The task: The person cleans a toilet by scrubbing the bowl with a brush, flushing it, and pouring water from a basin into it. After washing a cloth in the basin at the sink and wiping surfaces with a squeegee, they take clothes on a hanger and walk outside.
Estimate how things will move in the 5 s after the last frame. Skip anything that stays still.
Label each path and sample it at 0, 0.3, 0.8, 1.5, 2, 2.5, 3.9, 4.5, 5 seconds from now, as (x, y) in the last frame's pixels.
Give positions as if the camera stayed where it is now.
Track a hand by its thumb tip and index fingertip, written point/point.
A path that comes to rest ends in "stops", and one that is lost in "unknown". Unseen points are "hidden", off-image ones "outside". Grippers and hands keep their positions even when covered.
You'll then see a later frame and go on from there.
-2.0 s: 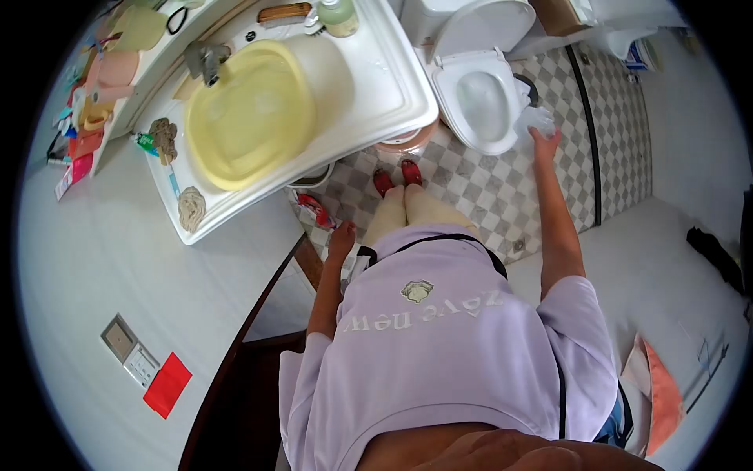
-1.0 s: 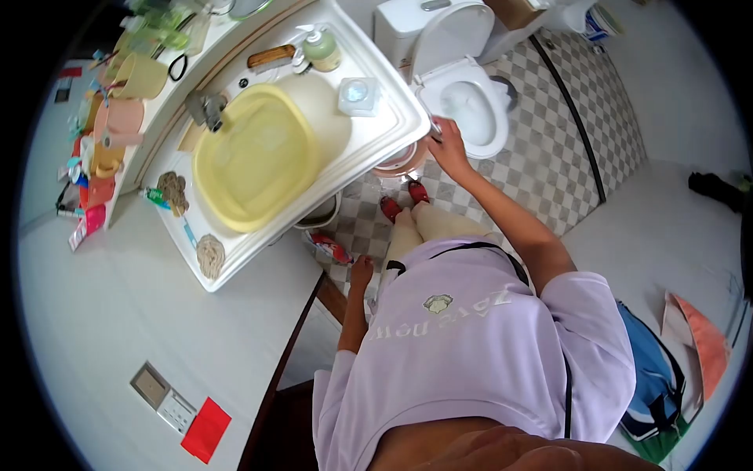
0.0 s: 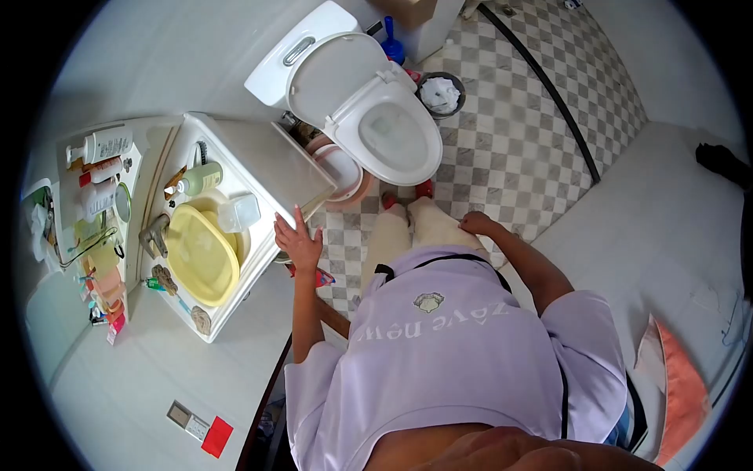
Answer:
red toilet brush: (412, 74) (412, 74) (412, 74) (437, 83) (456, 91) (474, 116) (468, 111) (471, 106) (457, 108)
left hand: (320, 227)/(297, 207) (320, 219)/(293, 205) (308, 186)/(269, 193) (308, 196)/(271, 196) (303, 192)/(269, 193) (304, 202)/(270, 202) (296, 221)/(272, 219) stops
right hand: (459, 229)/(467, 229) (477, 204)/(481, 202) (412, 59)/(415, 63) (357, 29)/(355, 32) (427, 72)/(427, 74) (491, 122)/(478, 114) (451, 145)/(442, 144) (464, 137)/(454, 135) (455, 125)/(448, 127)

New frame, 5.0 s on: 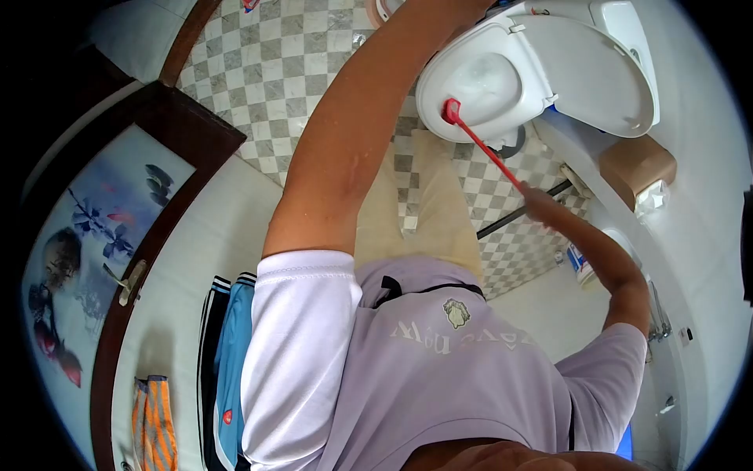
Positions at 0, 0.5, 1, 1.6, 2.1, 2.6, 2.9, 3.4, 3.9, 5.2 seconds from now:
red toilet brush: (487, 151) (488, 145) (496, 137) (492, 145) (487, 132) (511, 102) (514, 108) (520, 119) (507, 112) hidden
right hand: (528, 199)/(522, 185) (518, 185)/(519, 177) (541, 177)/(541, 168) (528, 175)/(523, 164) (515, 164)/(513, 157) (540, 138)/(537, 130) (542, 134)/(545, 134) (549, 158)/(551, 162) (515, 146)/(520, 154) unknown

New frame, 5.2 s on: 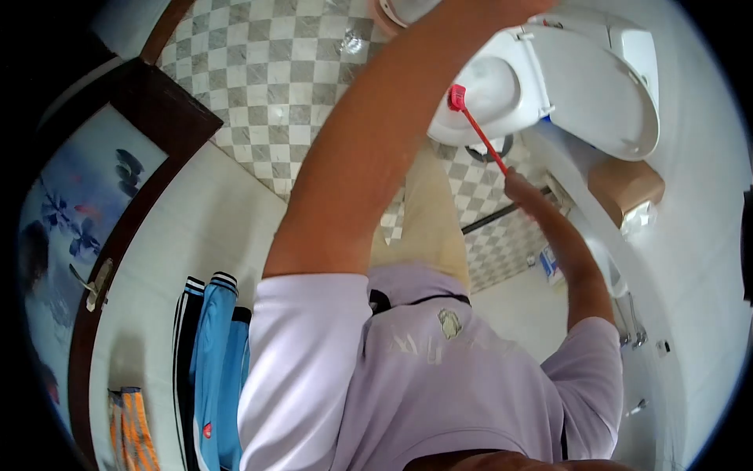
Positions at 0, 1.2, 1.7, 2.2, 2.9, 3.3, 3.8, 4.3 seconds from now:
red toilet brush: hidden (481, 147) (507, 144) (498, 155) (495, 163) (493, 160) (486, 152) (476, 138)

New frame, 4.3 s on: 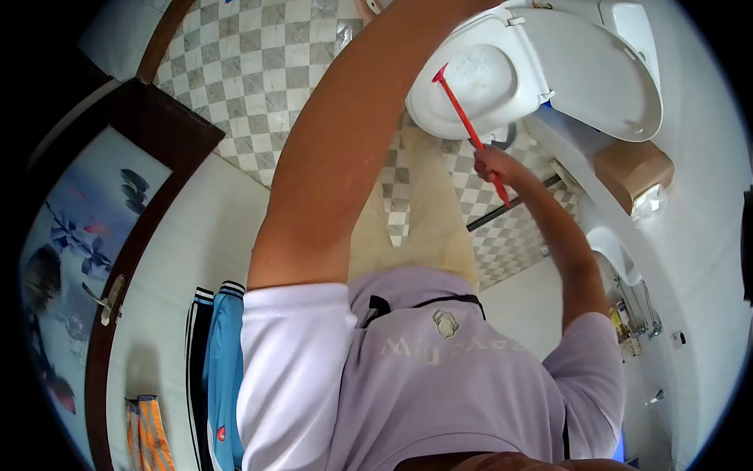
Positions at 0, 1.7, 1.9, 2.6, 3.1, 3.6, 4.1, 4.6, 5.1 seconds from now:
red toilet brush: (471, 131) (479, 117) (481, 114) (481, 98) (483, 136) (482, 143) (498, 145) (498, 107) (498, 92)
left hand: outside outside outside outside outside (526, 48)/(559, 12) (489, 159)/(487, 169) (491, 137)/(486, 140) (485, 121)/(477, 119)
right hand: (475, 159)/(480, 162) (479, 137)/(482, 145) (494, 131)/(497, 141) (478, 125)/(484, 126) (505, 173)/(507, 172) (495, 181)/(497, 182) (526, 184)/(520, 183) (664, 162)/(663, 157) (666, 155)/(665, 148)

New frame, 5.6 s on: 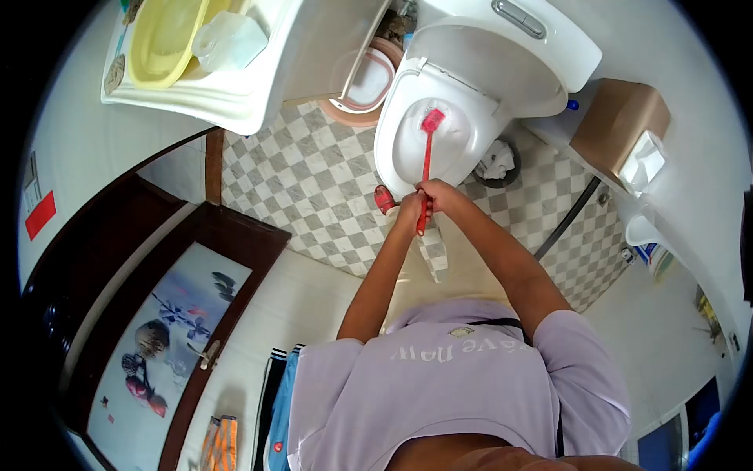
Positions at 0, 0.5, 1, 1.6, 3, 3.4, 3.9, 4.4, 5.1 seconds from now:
red toilet brush: (427, 164) (418, 152) (413, 150) (408, 152) (420, 196) (426, 190) (419, 205) (413, 213) (433, 204)
left hand: (424, 190)/(431, 197) (395, 241)/(397, 233) (386, 241)/(390, 236) (391, 244)/(396, 238) (421, 230)/(419, 233) (427, 221)/(427, 226) (421, 224)/(425, 230) (397, 253)/(410, 262) (340, 275)/(345, 270)
right hand: (418, 180)/(418, 191) (409, 166)/(409, 171) (403, 166)/(405, 165) (398, 171)/(404, 162) (546, 33)/(534, 23) (535, 30)/(528, 23) (596, 97)/(596, 86) (411, 232)/(410, 239) (443, 238)/(444, 234)

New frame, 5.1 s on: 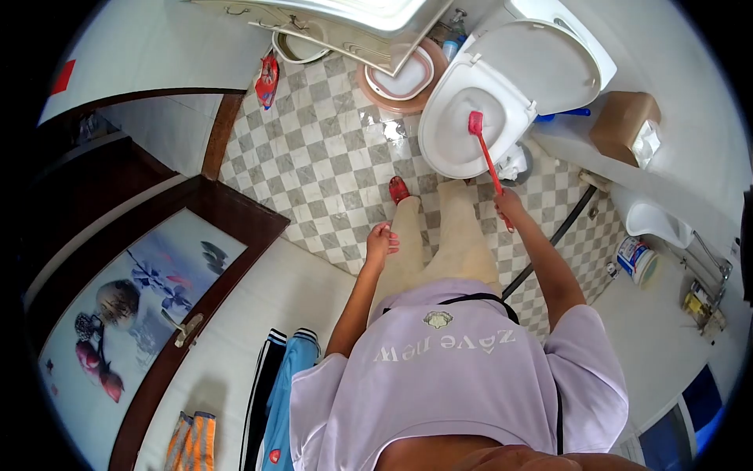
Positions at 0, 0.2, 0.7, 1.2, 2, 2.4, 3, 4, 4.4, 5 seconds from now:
red toilet brush: (489, 165) (481, 160) (467, 153) (477, 137) (476, 159) (484, 167) (566, 204) (566, 144) (583, 158) (509, 152)
left hand: (389, 227)/(391, 225) (389, 228)/(392, 224) (382, 236)/(384, 232) (379, 241)/(380, 234) (375, 236)/(375, 230) (381, 227)/(381, 221) (415, 207)/(413, 201) (449, 201)/(446, 196) (470, 200)/(468, 195) (434, 217)/(434, 211)
right hand: (497, 196)/(495, 195) (489, 192)/(487, 191) (471, 183)/(472, 185) (483, 171)/(488, 172) (489, 191)/(490, 195) (506, 212)/(506, 201) (557, 256)/(563, 249) (568, 147)/(565, 149) (586, 175)/(585, 176) (530, 186)/(529, 183)

